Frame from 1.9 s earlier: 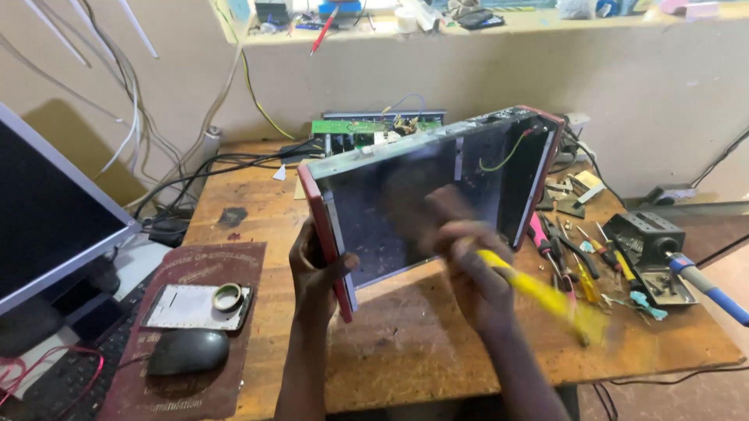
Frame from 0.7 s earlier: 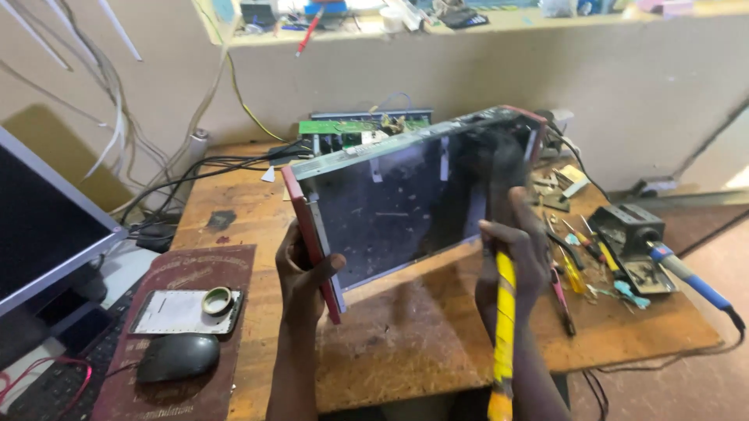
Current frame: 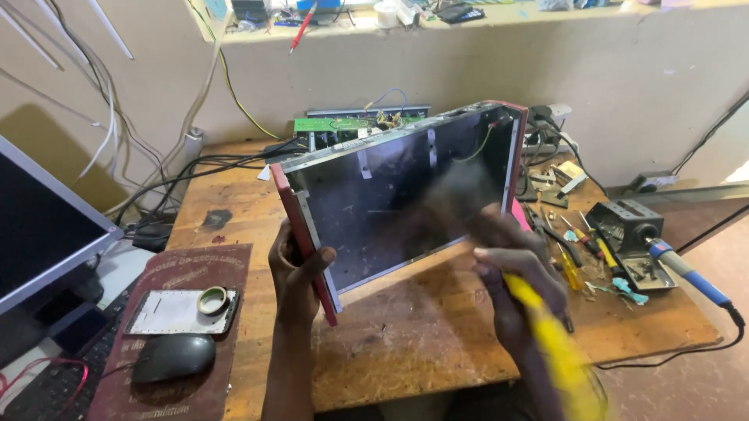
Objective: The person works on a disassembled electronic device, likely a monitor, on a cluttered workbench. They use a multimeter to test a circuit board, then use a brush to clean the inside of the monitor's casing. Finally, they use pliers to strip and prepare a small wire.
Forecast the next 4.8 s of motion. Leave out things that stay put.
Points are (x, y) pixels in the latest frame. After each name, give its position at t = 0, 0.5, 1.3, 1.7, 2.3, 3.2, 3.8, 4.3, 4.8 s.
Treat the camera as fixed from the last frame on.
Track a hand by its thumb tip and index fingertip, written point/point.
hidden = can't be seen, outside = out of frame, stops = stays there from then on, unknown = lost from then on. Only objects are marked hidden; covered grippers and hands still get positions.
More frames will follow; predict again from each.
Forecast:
metal casing with red sides: (400, 206) (397, 204) (398, 296) (396, 295) (382, 296) (372, 297) stops
yellow-handled brush with long black bristles: (503, 269) (511, 248) (567, 241) (558, 230) (558, 242) (555, 270) stops
short green-yellow wire: (477, 150) (471, 150) (446, 236) (447, 235) (443, 244) (439, 243) (431, 240) stops
left hand: (333, 250)/(315, 226) (332, 249)/(315, 234) (301, 267)/(316, 271) (305, 261)/(294, 299) (295, 279)/(286, 291) (425, 246)/(428, 243) (429, 244)/(425, 248) (427, 233)/(431, 241) (426, 227)/(427, 225)
right hand: (473, 262)/(471, 255) (494, 245)/(486, 240) (546, 230)/(565, 223) (552, 235)/(555, 217) (550, 242)/(558, 225) (450, 258)/(440, 236) (435, 246)/(434, 244) (435, 240)/(435, 238) (434, 236)/(438, 233)

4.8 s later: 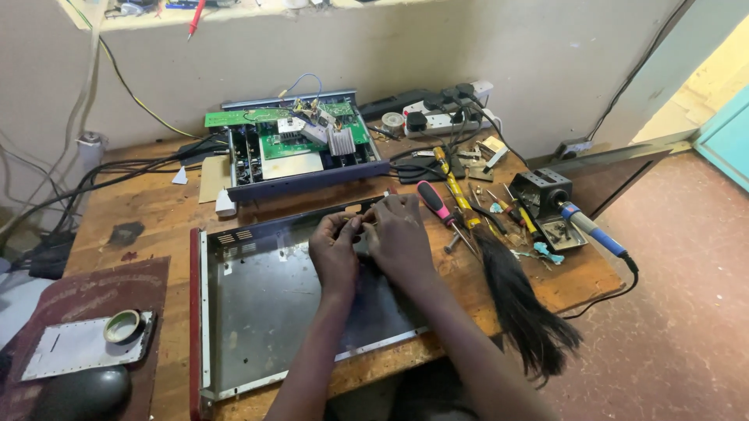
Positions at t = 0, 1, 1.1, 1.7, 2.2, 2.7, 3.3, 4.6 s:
left hand: (355, 218)/(357, 216) (351, 232)/(345, 230) (350, 233)/(344, 232) (354, 225)/(360, 241) (347, 230)/(361, 233) (353, 228)/(358, 234) (351, 235)/(356, 239) (350, 232)/(360, 229)
right hand: (366, 226)/(369, 222) (358, 228)/(358, 227) (359, 227)/(359, 226) (358, 225)/(361, 227) (361, 223)/(359, 221) (359, 225)/(359, 225) (359, 229)/(361, 229) (358, 232)/(355, 231)

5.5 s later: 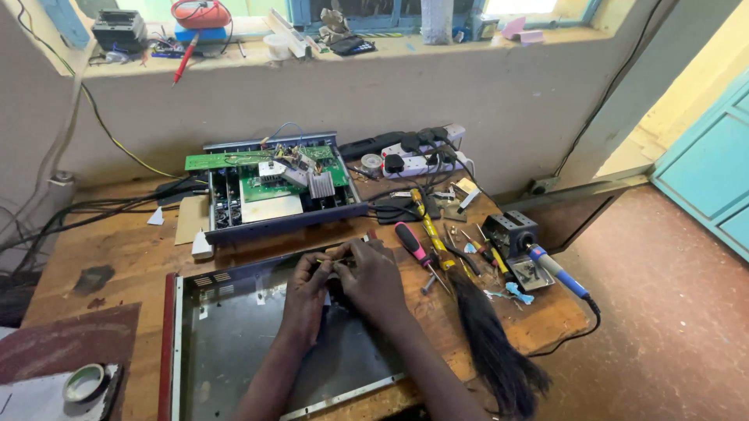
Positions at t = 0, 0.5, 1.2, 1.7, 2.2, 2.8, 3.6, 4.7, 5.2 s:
dark-handled pliers: (460, 254) (465, 249) (448, 207) (403, 217) (402, 219) (388, 213) (374, 219) (369, 243) (371, 241)
short green-yellow wire: (335, 261) (356, 258) (348, 245) (347, 244) (350, 246) (354, 244) (347, 238) stops
left hand: (328, 264)/(328, 261) (338, 255)/(348, 250) (345, 237)/(341, 225) (345, 241)/(342, 225) (354, 244)/(356, 231) (356, 245)/(359, 232) (346, 246)/(346, 225) (344, 244)/(347, 232) (347, 244)/(350, 234)
right hand: (340, 267)/(340, 259) (454, 252)/(455, 251) (426, 235)/(434, 205) (395, 264)/(392, 229) (393, 248)/(388, 233) (367, 219)/(364, 219) (364, 232)/(359, 238) (394, 252)/(374, 235) (390, 243)/(370, 223)

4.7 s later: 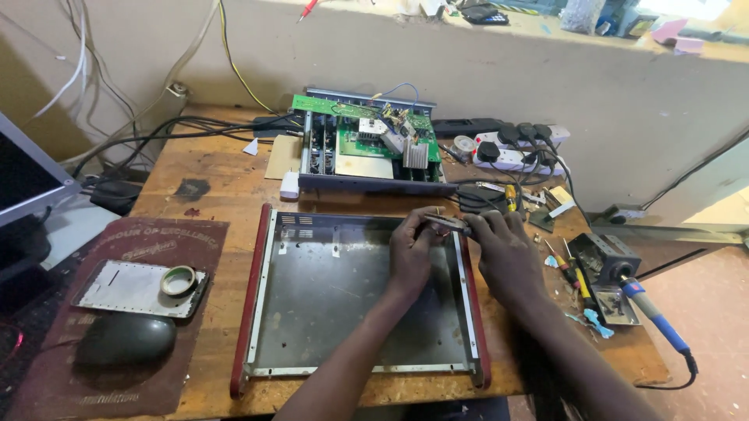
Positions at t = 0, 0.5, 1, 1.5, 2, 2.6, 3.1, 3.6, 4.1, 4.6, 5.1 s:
dark-handled pliers: (461, 227) (463, 224) (470, 220) (473, 226) (515, 226) (518, 254) (509, 261) (511, 257) (532, 217) (519, 223) (519, 223)
left hand: (436, 221)/(443, 209) (439, 221)/(445, 212) (439, 225)/(442, 218) (447, 228)/(447, 230) (440, 224)/(443, 228) (436, 222)/(440, 224) (437, 224)/(444, 229) (433, 221)/(440, 225) (435, 223)/(444, 219) stops
right hand: (483, 243)/(468, 220) (479, 232)/(466, 207) (476, 233)/(473, 217) (475, 239)/(475, 227) (494, 248)/(500, 241) (487, 264)/(508, 250) (478, 274)/(495, 263) (477, 268)/(492, 262) (498, 223)/(512, 220) (533, 254)/(531, 250) (533, 259)/(544, 266)

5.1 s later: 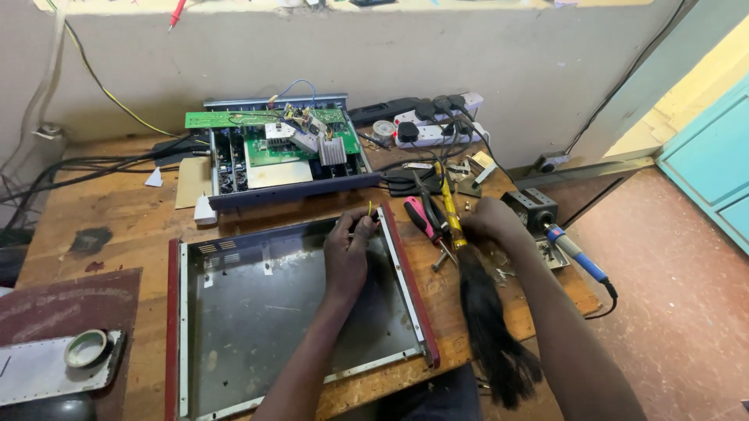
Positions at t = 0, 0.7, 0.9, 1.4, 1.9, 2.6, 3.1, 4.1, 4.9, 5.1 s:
left hand: (366, 215)/(374, 210) (365, 213)/(372, 209) (365, 214)/(373, 209) (356, 215)/(359, 204) (355, 216)/(356, 204) (355, 215)/(358, 204) (359, 217)/(367, 208) (366, 215)/(373, 222) (364, 216)/(371, 213) (365, 214)/(372, 215)
right hand: (468, 227)/(479, 231) (464, 230)/(473, 228) (466, 232)/(477, 230) (456, 205)/(472, 219) (462, 219)/(463, 218) (461, 216)/(477, 221) (378, 213)/(375, 199) (377, 220)/(377, 220) stops

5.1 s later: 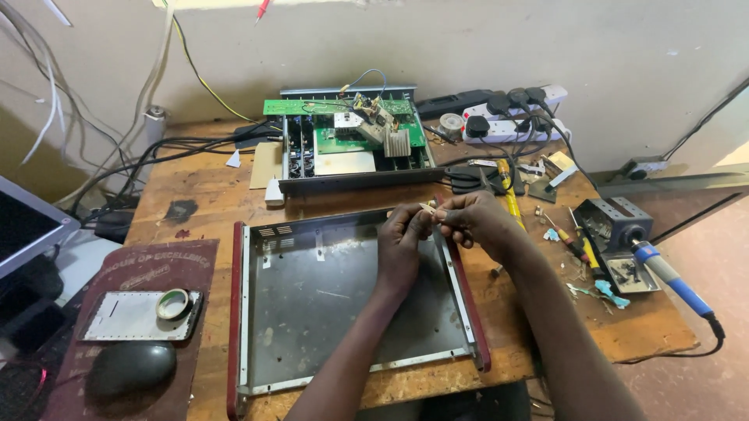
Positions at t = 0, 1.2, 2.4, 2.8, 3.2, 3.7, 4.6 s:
short green-yellow wire: (427, 208) (430, 210) (424, 209) (417, 208) (413, 205) (412, 205) (405, 207)
small metal blade: (435, 212) (438, 214) (433, 213) (428, 213) (422, 210) (420, 209) (413, 212)
left hand: (425, 210)/(432, 212) (430, 211)/(436, 217) (420, 211)/(423, 207) (409, 208)/(420, 209) (411, 205)/(419, 203) (410, 205)/(417, 207) (403, 204)/(408, 202)
right hand: (437, 215)/(433, 217) (440, 216)/(438, 221) (438, 215)/(436, 221) (429, 214)/(426, 220) (424, 212)/(420, 219) (422, 208)/(420, 213) (418, 214)/(414, 220)

